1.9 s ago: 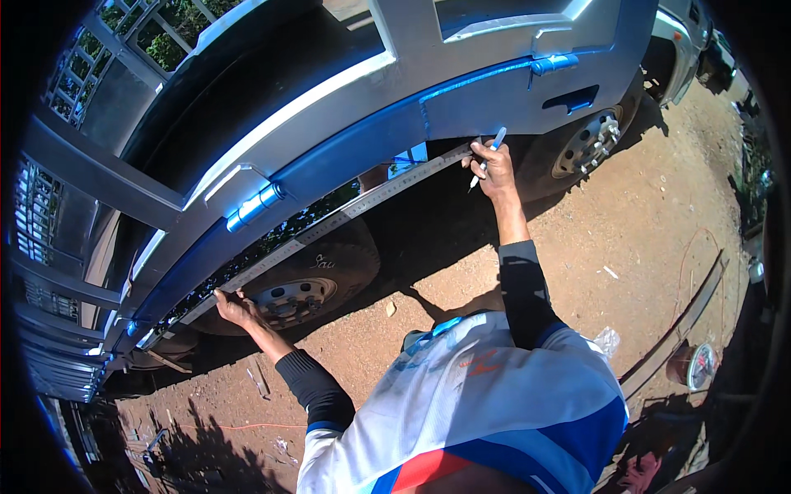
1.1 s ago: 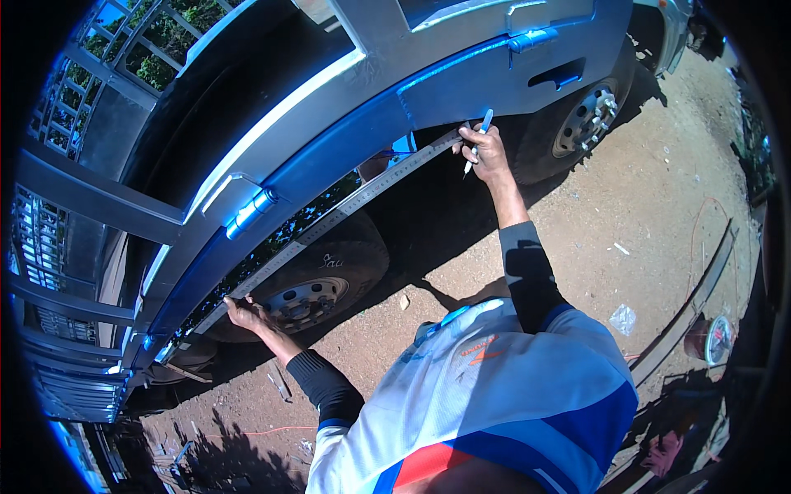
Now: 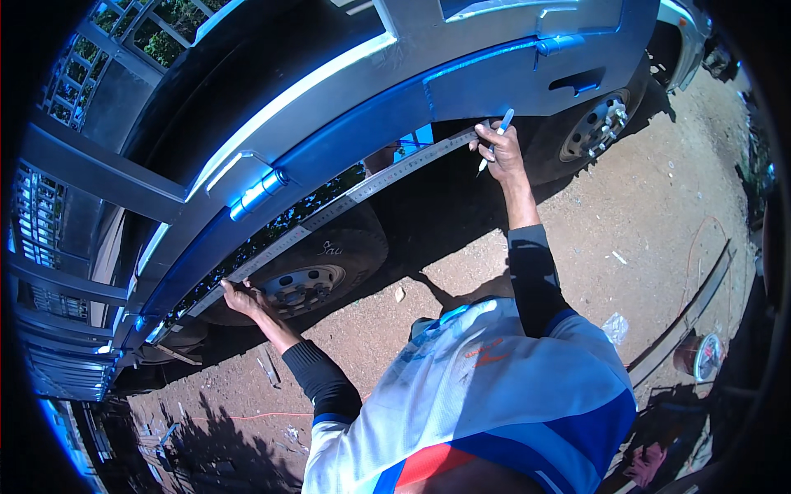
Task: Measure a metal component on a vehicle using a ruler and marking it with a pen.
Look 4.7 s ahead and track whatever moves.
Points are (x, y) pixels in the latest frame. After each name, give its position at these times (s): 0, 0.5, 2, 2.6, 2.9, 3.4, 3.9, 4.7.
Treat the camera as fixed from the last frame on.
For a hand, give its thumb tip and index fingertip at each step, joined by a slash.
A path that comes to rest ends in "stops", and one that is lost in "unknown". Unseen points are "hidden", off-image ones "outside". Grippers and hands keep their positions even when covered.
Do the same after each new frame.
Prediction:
long steel ruler: (311, 224) (314, 224) (339, 242) (325, 254) (287, 225) (289, 197) (290, 194) (278, 214)
white and blue pen: (496, 140) (496, 140) (495, 176) (469, 192) (454, 161) (451, 138) (449, 141) hidden
left hand: (221, 280)/(229, 276) (221, 281)/(229, 277) (220, 306)/(225, 301) (203, 328)/(208, 323) (194, 303)/(195, 298) (181, 300)/(187, 298) (186, 294)/(192, 296) (191, 292)/(199, 298)
right hand: (480, 125)/(492, 130) (481, 126)/(493, 124) (480, 157)/(470, 159) (451, 177)/(451, 164) (427, 146)/(437, 136) (425, 134)/(433, 134) (434, 136)/(438, 135) (431, 134)/(434, 129)

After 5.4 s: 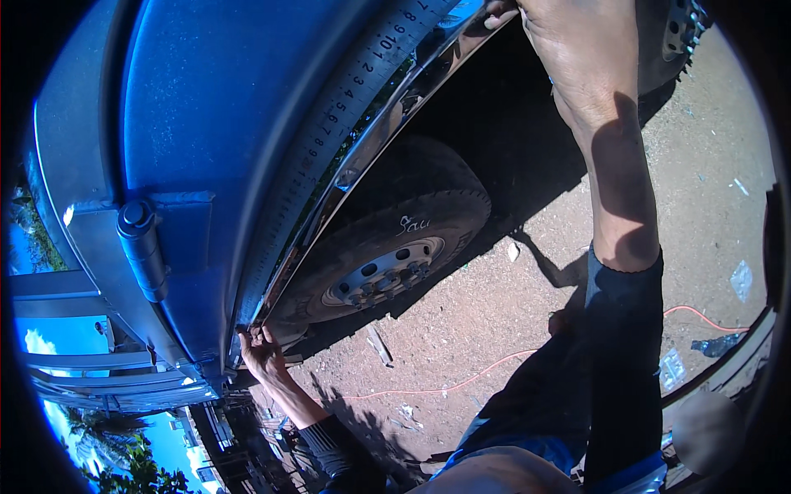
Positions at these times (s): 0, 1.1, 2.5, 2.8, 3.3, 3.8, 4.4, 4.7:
long steel ruler: (272, 241) (265, 274) (268, 273) (283, 279) (586, 284) (677, 242) hidden hidden
white and blue pen: hidden outside (632, 63) (585, 154) (646, 292) (701, 195) hidden hidden
left hand: (238, 334)/(242, 325) (238, 334)/(244, 329) (236, 337)/(243, 330) (241, 334)/(246, 326) (439, 331)/(447, 326) (533, 335)/(537, 252) (481, 49)/(537, 45) (440, 43)/(474, 48)
right hand: outside (617, 20)/outside (644, 90)/(589, 32) (555, 103)/(540, 79) (675, 274)/(630, 247) (673, 214)/(692, 206) unknown

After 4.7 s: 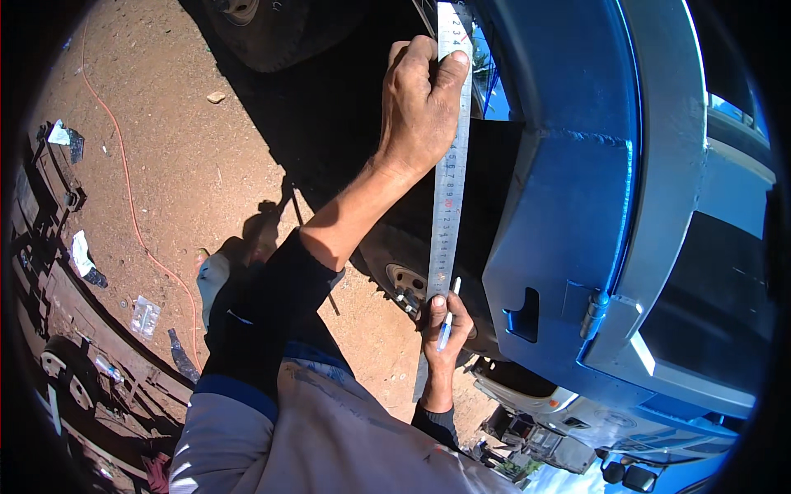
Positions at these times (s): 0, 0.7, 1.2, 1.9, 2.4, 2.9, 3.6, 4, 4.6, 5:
long steel ruler: (441, 266) (452, 250) (445, 240) (443, 250) (442, 253) (433, 233) (436, 226) (430, 224) (429, 219) (435, 209)
white and blue pen: (449, 314) (460, 297) (450, 293) (448, 314) (447, 322) (465, 315) (544, 175) (538, 124) (519, 110) (566, 208)
left hand: (462, 56)/(448, 74) (473, 58)/(454, 73) (476, 56)/(459, 84) (483, 58)/(464, 92) stops
right hand: (439, 295)/(425, 301) (444, 283)/(447, 275) (427, 283)/(438, 273) (423, 308)/(431, 303) (427, 320)/(432, 309) (457, 308)/(460, 287) (541, 159)/(554, 136) (516, 85)/(528, 70) (492, 80)/(507, 53) (552, 197)/(574, 178)

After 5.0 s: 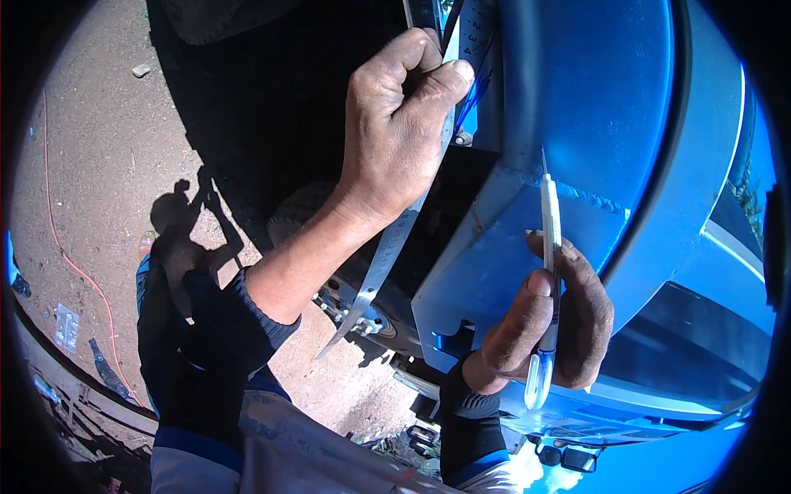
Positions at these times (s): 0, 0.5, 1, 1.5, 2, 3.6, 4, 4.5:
white and blue pen: (550, 284) (519, 253) (513, 163) (507, 145) (485, 177) (519, 230) (525, 245) (505, 165)
left hand: (474, 66)/(441, 104) (470, 71)/(437, 108) (464, 67)/(448, 95) (461, 73)/(454, 92) (464, 68)/(436, 98) (464, 71)/(438, 105) (466, 72)/(440, 106) (463, 72)/(445, 105)
right hand: (534, 268)/(565, 250) (500, 246)/(534, 212) (489, 112)/(519, 86) (486, 96)/(515, 71) (470, 131)/(503, 105) (497, 208)/(535, 177) (506, 230)/(541, 201) (480, 123)/(517, 92)

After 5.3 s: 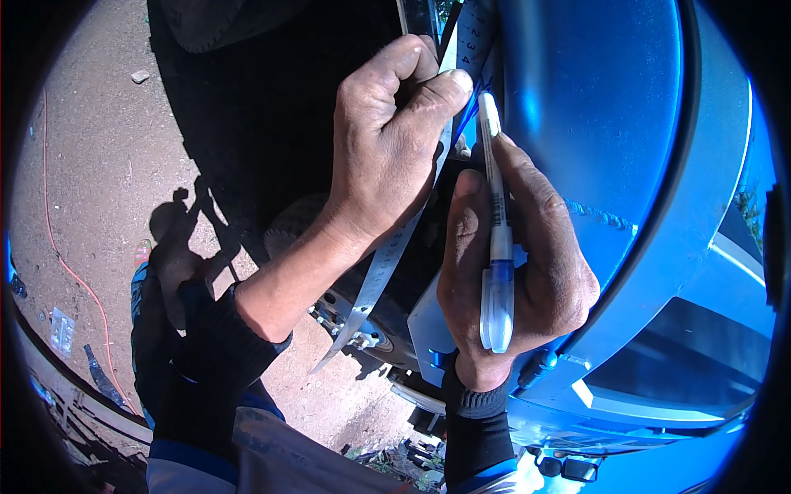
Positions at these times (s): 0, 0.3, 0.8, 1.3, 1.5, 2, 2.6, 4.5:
long steel ruler: (374, 279) (380, 279) (384, 281) (383, 281) (382, 279) (387, 281) (359, 337) (340, 475)
white and blue pen: (498, 216) (471, 260) (492, 282) (532, 198) (533, 190) (481, 273) (356, 363) (304, 474)
left hand: (468, 79)/(437, 115) (473, 79)/(442, 118) (470, 82)/(436, 121) (464, 80)/(435, 115) (465, 81)/(439, 114) (476, 85)/(440, 123) (391, 111)/(378, 151) unknown
right hand: (479, 177)/(517, 143) (447, 244)/(482, 207) (465, 262)/(501, 232) (500, 139)/(539, 116) (498, 133)/(537, 110) (466, 244)/(487, 215) (334, 365)/(341, 348) (286, 471)/(291, 468)

